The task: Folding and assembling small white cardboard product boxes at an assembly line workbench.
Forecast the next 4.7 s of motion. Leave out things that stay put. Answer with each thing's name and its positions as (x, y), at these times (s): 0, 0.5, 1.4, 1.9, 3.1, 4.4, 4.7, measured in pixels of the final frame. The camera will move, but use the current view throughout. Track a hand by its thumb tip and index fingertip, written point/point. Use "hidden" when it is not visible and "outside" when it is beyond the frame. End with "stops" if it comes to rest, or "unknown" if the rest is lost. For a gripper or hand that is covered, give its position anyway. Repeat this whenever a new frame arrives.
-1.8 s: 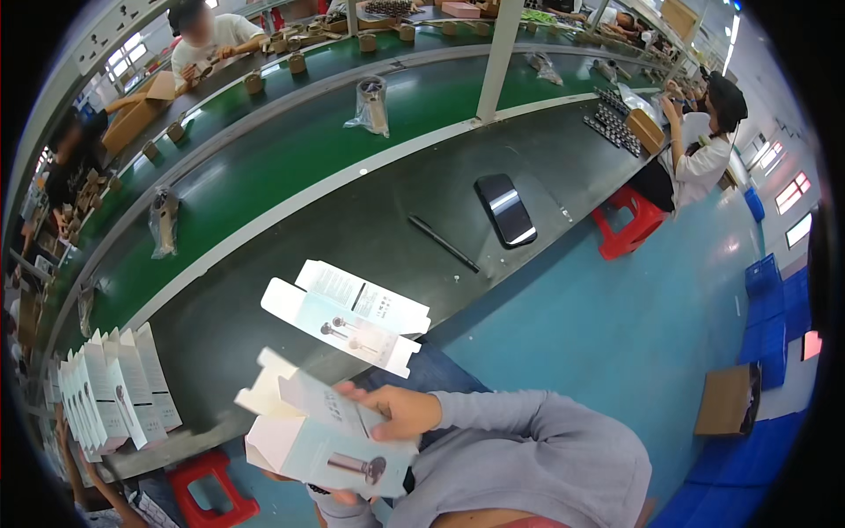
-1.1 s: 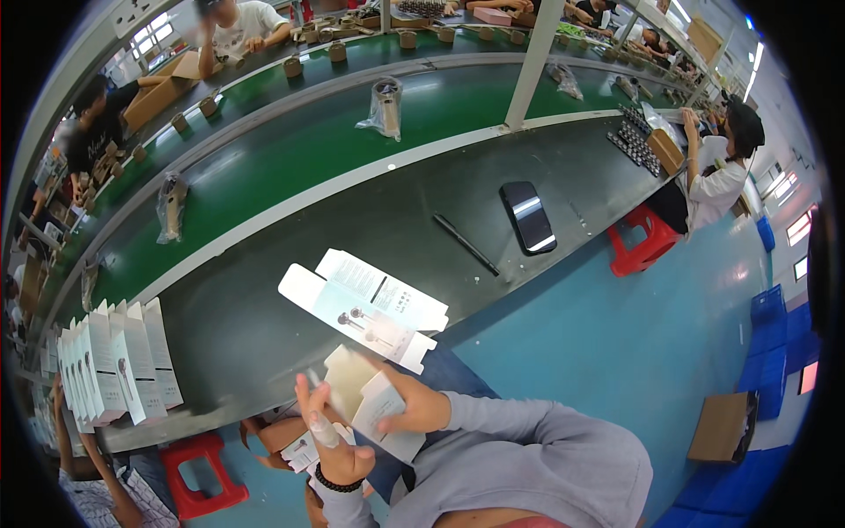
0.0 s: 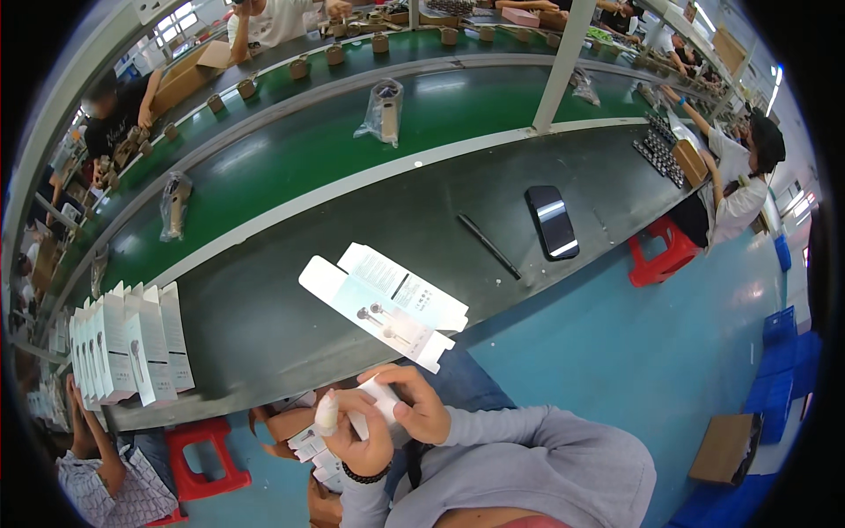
white and mint product box: (379, 409) (374, 416) (242, 435) (125, 356) (132, 342) stops
white and mint product box: (385, 305) (385, 305) (385, 305) (387, 304) (369, 380) (410, 412) (426, 368)
left hand: (372, 414)/(324, 390) (422, 429)/(353, 397) (254, 473)/(187, 429) (142, 387)/(111, 406) (377, 419)/(385, 372) (426, 494)/(399, 351) (466, 401)/(377, 348)
right hand: (391, 408)/(376, 377) (379, 405)/(376, 390) (393, 426)/(359, 355) (444, 369)/(406, 343) (433, 344)/(416, 348) (421, 414)/(397, 402) (465, 386)/(438, 316)

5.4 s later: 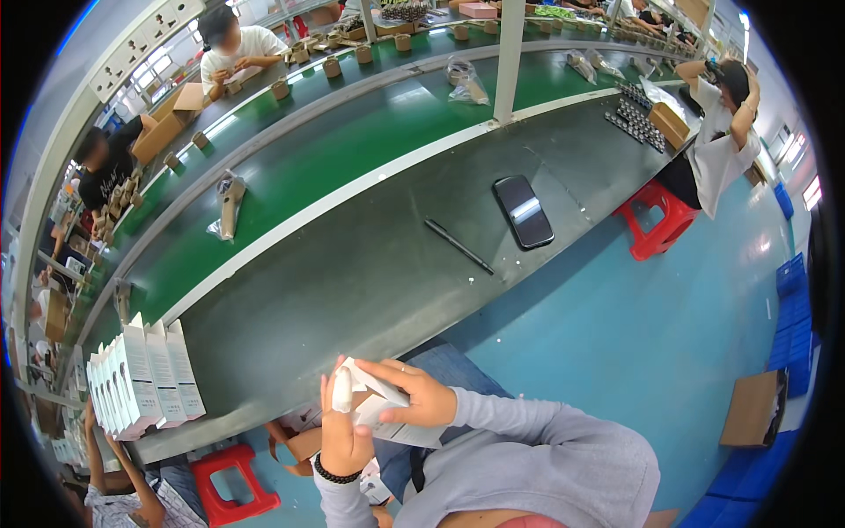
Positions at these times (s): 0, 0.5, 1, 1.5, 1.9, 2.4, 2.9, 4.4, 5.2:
white and mint product box: (383, 407) (405, 404) (377, 398) (327, 400) (235, 406) (185, 377) (175, 358) stops
left hand: (368, 421)/(339, 367) (393, 403)/(347, 378) (456, 411)/(363, 382) (390, 429)/(258, 406) (232, 450)/(175, 429) (198, 402)/(172, 424) (241, 373)/(200, 384) (298, 356)/(269, 344) (292, 358)/(268, 342)
right hand: (378, 422)/(360, 361) (410, 389)/(396, 360) (397, 386)/(383, 360) (372, 421)/(342, 357) (362, 396)/(340, 326) (483, 284)/(482, 248) (503, 122)/(513, 71) unknown

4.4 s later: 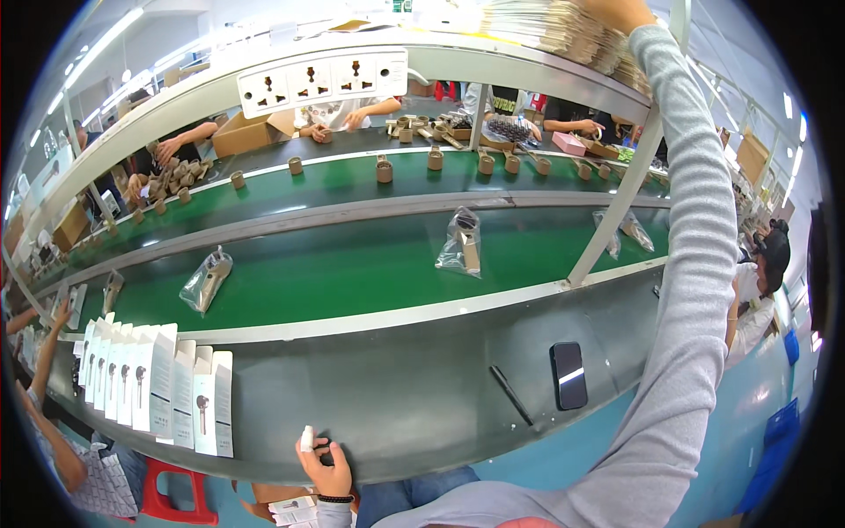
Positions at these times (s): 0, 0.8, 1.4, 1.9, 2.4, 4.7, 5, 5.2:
stack of flat box blanks: hidden hidden hidden hidden hidden (564, 361) (450, 450) (469, 458)
left hand: (331, 447)/(308, 428) (326, 448)/(308, 428) outside outside outside (534, 405)/(495, 337) (421, 497)/(416, 460) outside/(409, 482)
right hand: outside outside outside outside outside (623, 396)/(625, 407) (612, 436)/(580, 390) (547, 435)/(508, 419)

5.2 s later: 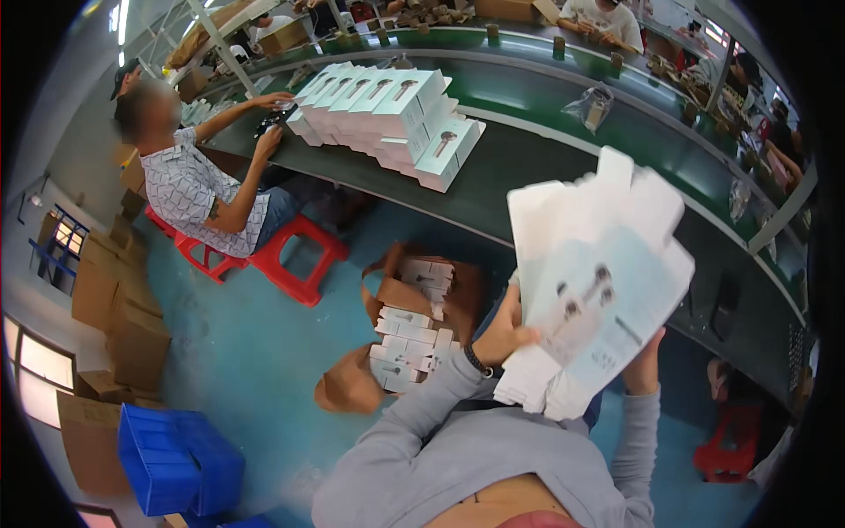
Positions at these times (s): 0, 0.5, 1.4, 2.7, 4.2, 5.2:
stack of flat box blanks: (594, 284) (594, 302) (661, 203) (645, 220) stops
white and mint product box: hidden hidden hidden hidden (597, 281) (564, 258)
left hand: (541, 335)/(532, 266) (553, 345)/(551, 275) (639, 242)/(636, 172) (599, 197)/(588, 184) (595, 294)/(585, 251) (565, 270)/(562, 217)
right hand: (662, 330)/(639, 297) (616, 358)/(613, 321) (651, 264)/(688, 217) (627, 282)/(641, 235) (601, 321)/(615, 282) (558, 274)/(559, 244)

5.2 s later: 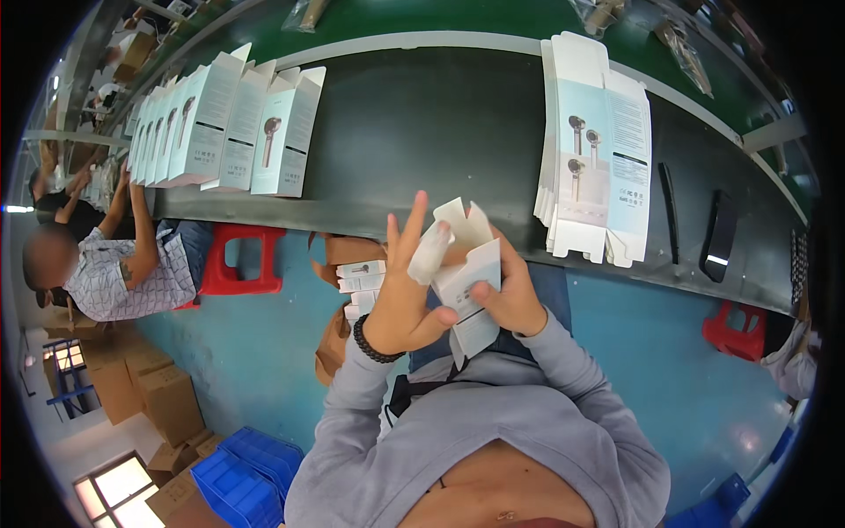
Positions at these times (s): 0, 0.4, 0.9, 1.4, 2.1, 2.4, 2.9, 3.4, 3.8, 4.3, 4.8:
white and mint product box: (465, 277) (446, 276) (428, 276) (425, 267) (237, 153) (256, 133) (263, 129) stops
white and mint product box: hidden hidden hidden hidden hidden hidden (464, 246) (439, 247) (402, 294) (462, 275) (463, 282)
left hand: (460, 319)/(445, 219) (457, 284)/(402, 225) (479, 327)/(404, 259) (470, 305)/(402, 241) (239, 216)/(190, 217) (272, 173)/(216, 187) (473, 285)/(514, 262) (435, 261)/(387, 202) (393, 380)/(425, 228) (445, 368)/(404, 264) (457, 284)/(395, 221)
right hand: (464, 294)/(466, 222) (487, 278)/(482, 233) (440, 274)/(435, 259) (450, 282)/(448, 221) (532, 297)/(559, 217) (604, 278)/(602, 233) (596, 279)/(590, 263) (522, 297)/(526, 211) (438, 320)/(429, 273) (444, 326)/(473, 225) (489, 291)/(485, 238)

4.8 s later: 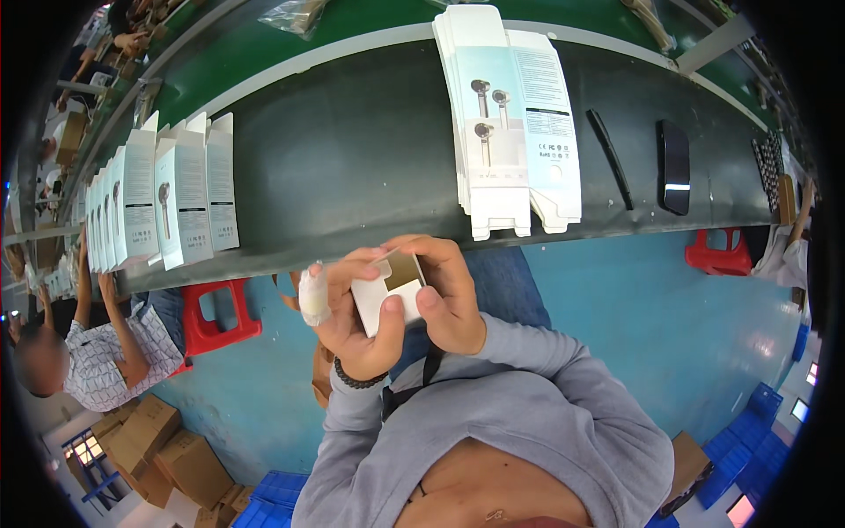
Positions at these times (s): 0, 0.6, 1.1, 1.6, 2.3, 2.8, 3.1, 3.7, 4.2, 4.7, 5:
white and mint product box: (392, 293) (382, 299) (355, 310) (135, 246) (145, 199) stops
white and mint product box: hidden hidden hidden hidden (592, 227) (396, 292) (390, 269) (404, 261) (386, 286) (382, 310) (378, 305)
left hand: (389, 296)/(302, 257) (442, 326)/(323, 307) (419, 363)/(243, 315) (153, 324)/(107, 336) (346, 285)/(191, 287) (367, 303)/(328, 252) (384, 339)/(362, 255) (413, 354)/(328, 267) (387, 286)/(304, 243) (449, 362)/(311, 353) (447, 363)/(297, 337)
right hand: (419, 297)/(404, 242) (393, 290)/(400, 267) (387, 347)/(368, 247) (461, 258)/(451, 179) (597, 254)/(606, 244) (475, 287)/(463, 244) (428, 292)/(416, 264) (405, 315)/(408, 219) (417, 283)/(413, 240) (395, 298)/(377, 279) (393, 310)/(383, 229)

